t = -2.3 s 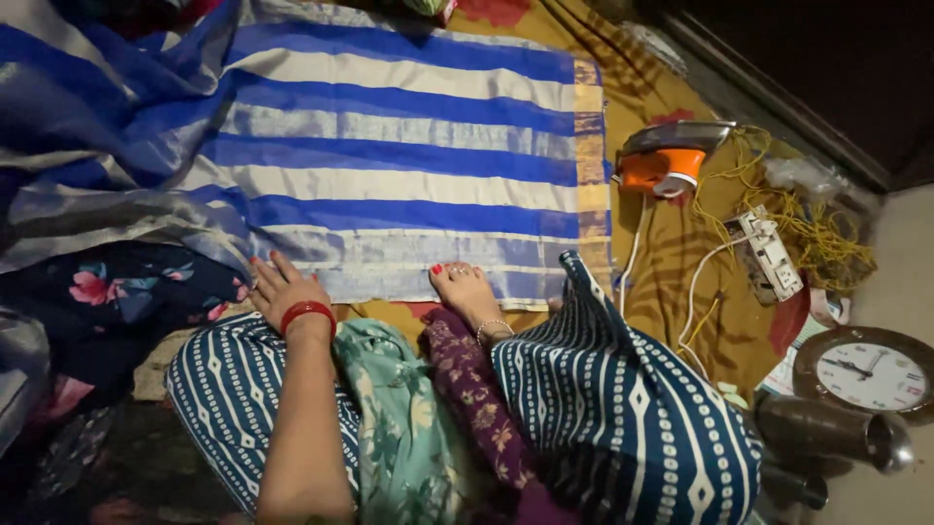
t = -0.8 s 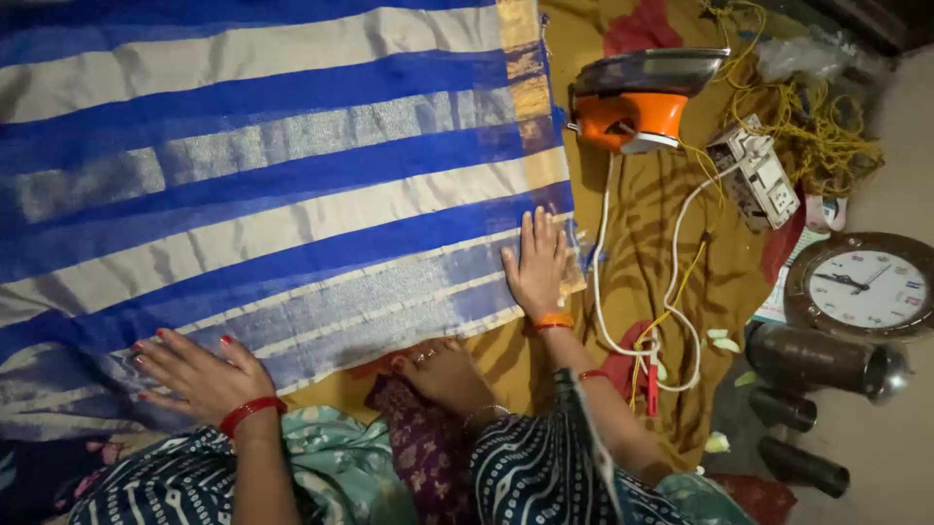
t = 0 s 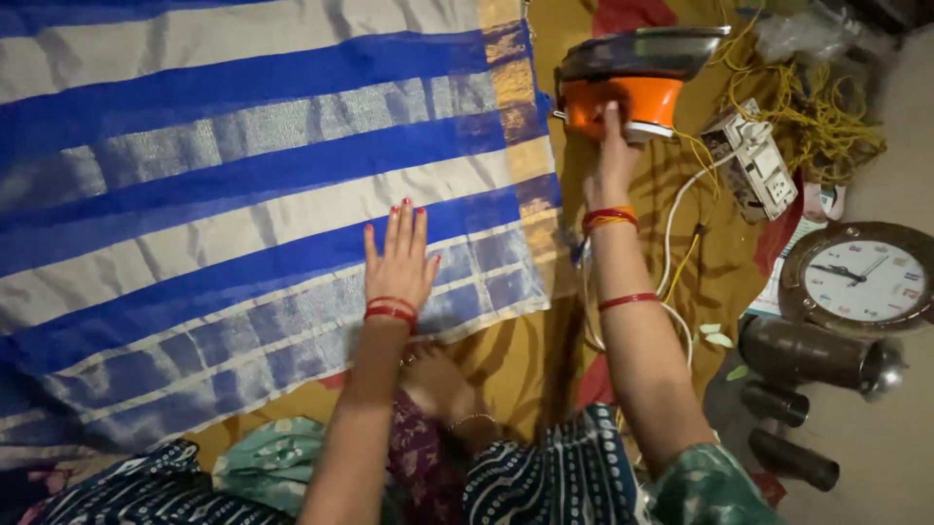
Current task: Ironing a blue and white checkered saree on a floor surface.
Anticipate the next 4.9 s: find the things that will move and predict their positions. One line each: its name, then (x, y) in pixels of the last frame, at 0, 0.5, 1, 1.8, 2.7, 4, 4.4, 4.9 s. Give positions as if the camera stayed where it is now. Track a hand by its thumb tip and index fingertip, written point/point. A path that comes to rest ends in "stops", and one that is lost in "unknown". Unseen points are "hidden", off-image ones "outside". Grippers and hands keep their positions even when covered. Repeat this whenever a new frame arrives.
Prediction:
orange and white electric iron: (630, 88) (612, 165) (444, 258) (438, 238) (445, 249) (434, 186) (458, 249) (465, 181)
left hand: (433, 257)/(413, 210) (435, 254)/(416, 208) (370, 273)/(336, 233) stops
right hand: (608, 107)/(626, 96) (620, 167)/(629, 166) (445, 263)/(456, 244) (443, 222)/(466, 217) (449, 241)/(475, 241) (437, 174)/(467, 166) (463, 235)/(487, 233) (471, 160)/(498, 157)

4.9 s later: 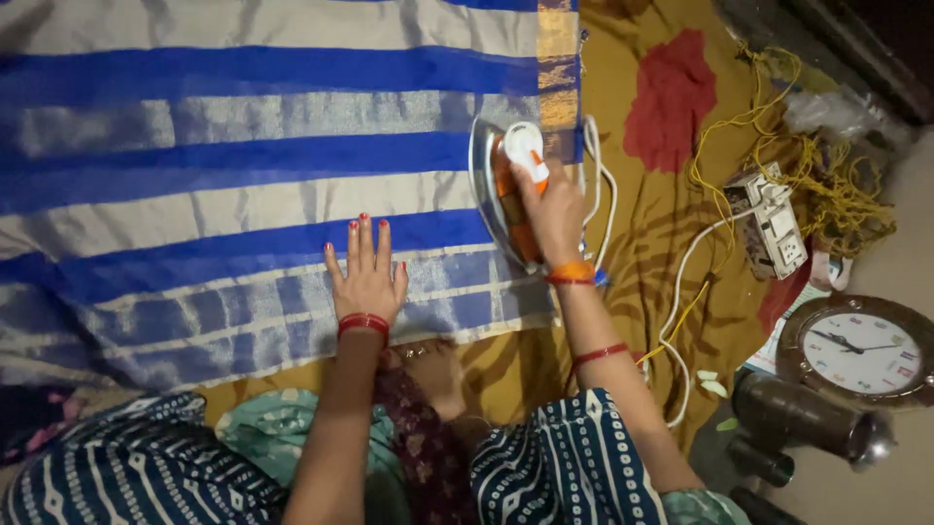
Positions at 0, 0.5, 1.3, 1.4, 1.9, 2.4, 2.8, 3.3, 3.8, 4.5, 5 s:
orange and white electric iron: (511, 187) (537, 254) (515, 252) (515, 244) (511, 201) (468, 216) (459, 195) (450, 212) (429, 241) (377, 223) (364, 297)
left hand: (399, 263)/(381, 220) (397, 265)/(384, 221) (398, 264)/(383, 221) (397, 265)/(382, 220) (387, 266)/(372, 223) (347, 274)/(316, 235) (325, 278)/(298, 238) (309, 284)/(270, 248) (276, 290)/(235, 257) (267, 292)/(213, 261) (269, 303)/(222, 271)
right hand: (517, 169)/(541, 171) (542, 240)/(562, 245) (523, 238)/(538, 240) (520, 230)/(536, 234) (513, 184)/(533, 183) (470, 214)/(497, 211) (460, 188)/(488, 184) (452, 210)/(481, 204) (428, 248)/(445, 208) (368, 223)/(395, 199) (359, 321)/(372, 278)

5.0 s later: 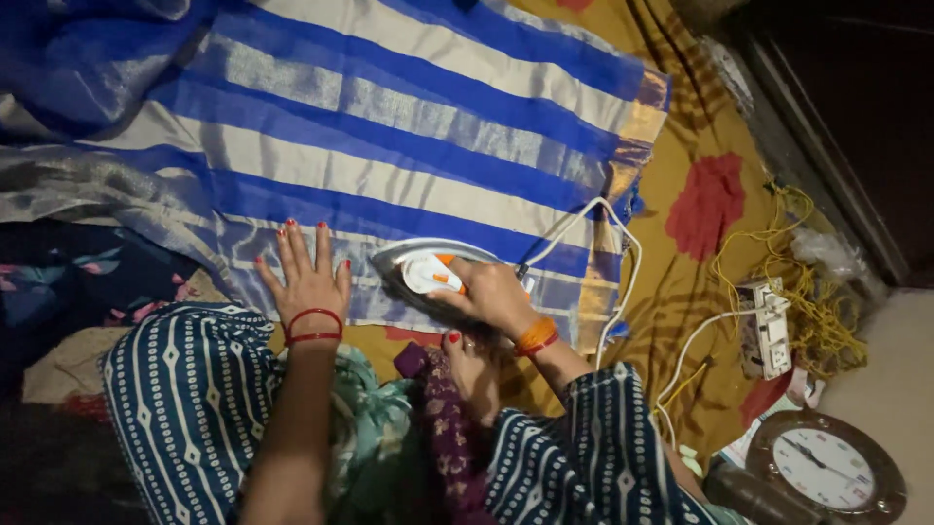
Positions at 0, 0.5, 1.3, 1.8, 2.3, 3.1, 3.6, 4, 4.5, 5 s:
orange and white electric iron: (438, 277) (417, 267) (401, 265) (394, 232) (423, 250) (447, 241) (439, 197) (474, 253) (468, 211) (499, 250)
left hand: (344, 263)/(318, 223) (333, 275)/(295, 217) (331, 286)/(286, 213) (328, 285)/(282, 215) (326, 285)/(282, 212) (396, 279)/(360, 215) (397, 274)/(362, 214) (407, 251)/(387, 209) stops
right hand: (431, 295)/(446, 265) (410, 283)/(418, 244) (393, 285)/(407, 248) (377, 244)/(395, 210) (411, 258)/(433, 234) (435, 244)/(459, 230) (431, 199)/(458, 186) (467, 257)/(488, 241) (467, 217)/(490, 203) (497, 255)/(521, 245)

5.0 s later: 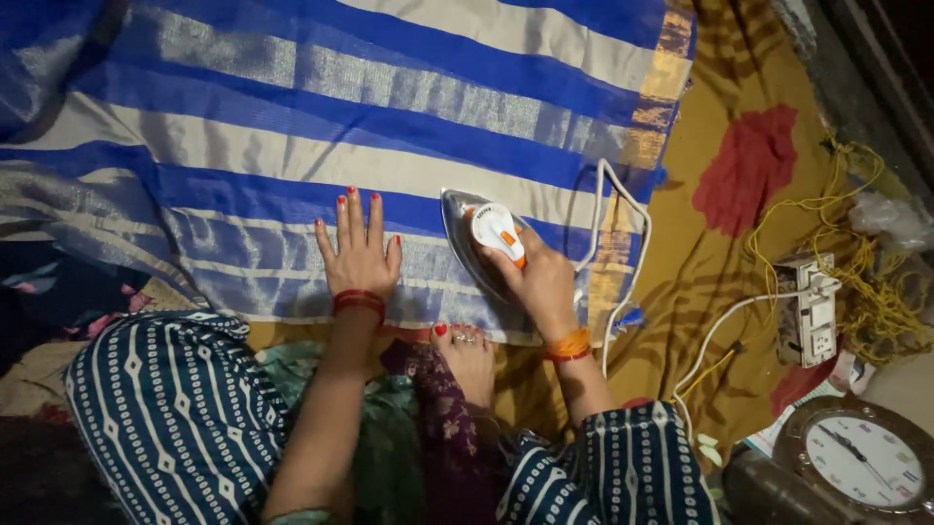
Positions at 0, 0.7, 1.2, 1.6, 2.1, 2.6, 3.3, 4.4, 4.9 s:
orange and white electric iron: (490, 242) (521, 259) (554, 201) (560, 253) (604, 187) (592, 229) (571, 235) (562, 236) (578, 214)
right hand: (486, 249)/(515, 235) (522, 258)/(548, 257) (560, 187)/(581, 192) (565, 239)/(586, 243) (611, 166)/(630, 167) (601, 210)/(617, 220) (579, 218)/(597, 221) (567, 222)/(587, 230) (584, 197)/(602, 200)

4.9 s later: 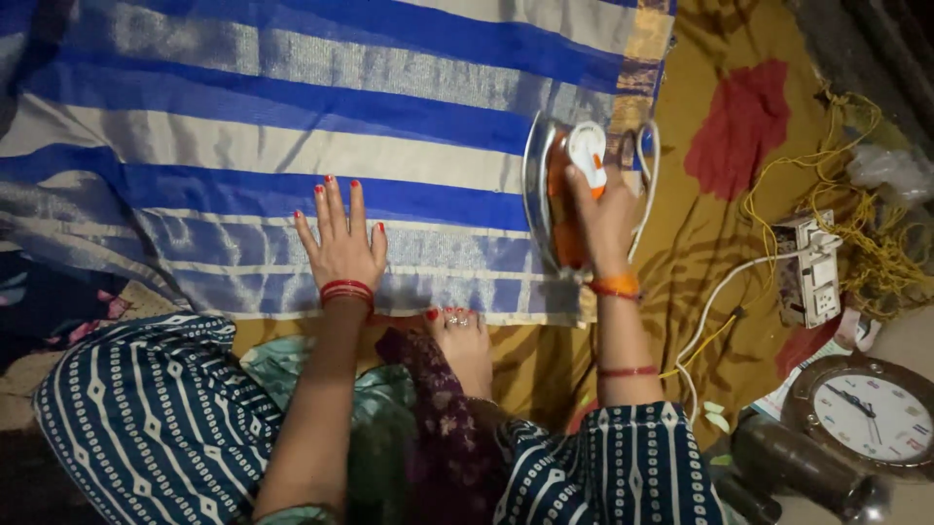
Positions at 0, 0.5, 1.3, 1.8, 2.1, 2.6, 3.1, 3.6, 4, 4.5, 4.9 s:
orange and white electric iron: (566, 190) (571, 179) (525, 163) (576, 108) (584, 125) (601, 25) (562, 10) (523, 112) (513, 7) (462, 108) (445, 4)
left hand: (377, 225)/(350, 180) (376, 227)/(349, 183) (374, 230)/(352, 185) (379, 217)/(357, 172) (369, 179)/(340, 132) (367, 178)/(338, 132) (365, 176)/(336, 130) (367, 178)/(338, 132) (367, 179)/(338, 132) (355, 182)/(327, 134) (308, 172)/(267, 129)
right hand: (571, 171)/(590, 172) (578, 160)/(596, 163) (527, 151)/(555, 157) (596, 89)/(602, 93) (605, 112)/(614, 116) outside outside/(590, 3) (530, 100)/(544, 83) outside (469, 98)/(486, 81) outside

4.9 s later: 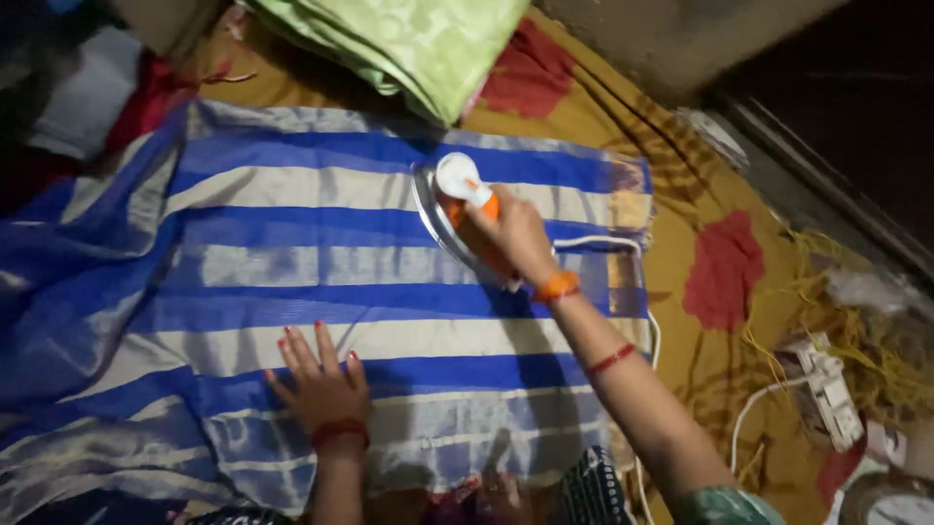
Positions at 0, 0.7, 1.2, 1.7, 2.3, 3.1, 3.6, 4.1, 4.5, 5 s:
orange and white electric iron: (464, 216) (414, 283) (400, 172) (457, 366) (476, 256) (578, 319) (613, 333) (614, 318) (598, 315) (554, 374)
left hand: (348, 354)/(313, 322) (349, 356)/(317, 323) (349, 355)/(319, 322) (349, 355)/(317, 322) (350, 356)/(316, 323) (348, 359)/(312, 323) (349, 359)/(315, 324) (349, 357)/(315, 323) (354, 358)/(319, 324) (429, 382)/(411, 341)
right hand: (467, 208)/(485, 197) (419, 293)/(429, 258) (394, 165)/(422, 160) (463, 389)/(475, 351) (478, 248)/(503, 242) (592, 315)/(612, 311) (627, 321)/(630, 320) (628, 303)/(635, 304) (609, 301)/(608, 307) (561, 377)/(577, 364)

